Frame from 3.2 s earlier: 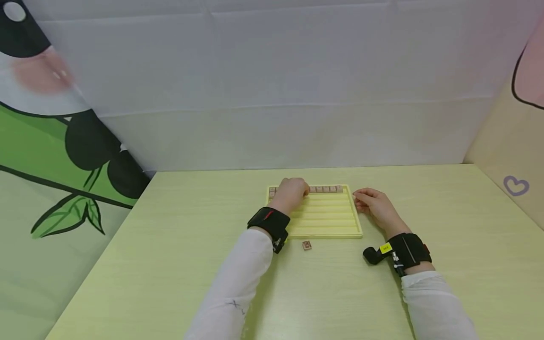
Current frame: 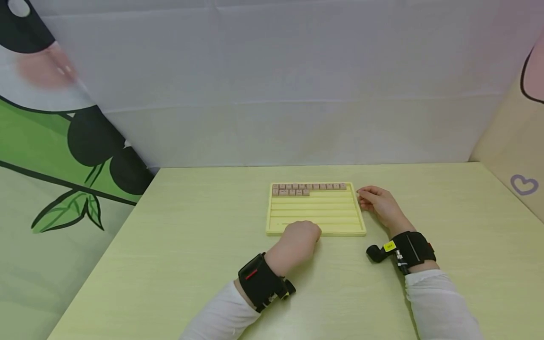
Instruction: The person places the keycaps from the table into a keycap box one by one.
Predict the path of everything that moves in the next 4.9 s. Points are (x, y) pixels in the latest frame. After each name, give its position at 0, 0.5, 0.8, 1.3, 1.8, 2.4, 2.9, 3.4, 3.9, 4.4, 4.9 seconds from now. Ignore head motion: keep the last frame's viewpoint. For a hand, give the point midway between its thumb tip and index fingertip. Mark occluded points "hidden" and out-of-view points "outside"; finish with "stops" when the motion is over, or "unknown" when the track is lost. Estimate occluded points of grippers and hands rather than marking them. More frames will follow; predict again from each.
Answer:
small pinkish-brown keycap: hidden (305, 222) (286, 203) (291, 199) (294, 202) (295, 202) (293, 206) (300, 201) (311, 189) hidden hidden
left hand: (302, 240) (305, 226) (291, 207) (293, 203) (295, 205) (297, 205) (289, 209) (297, 202) (306, 189) (312, 196) (309, 193)

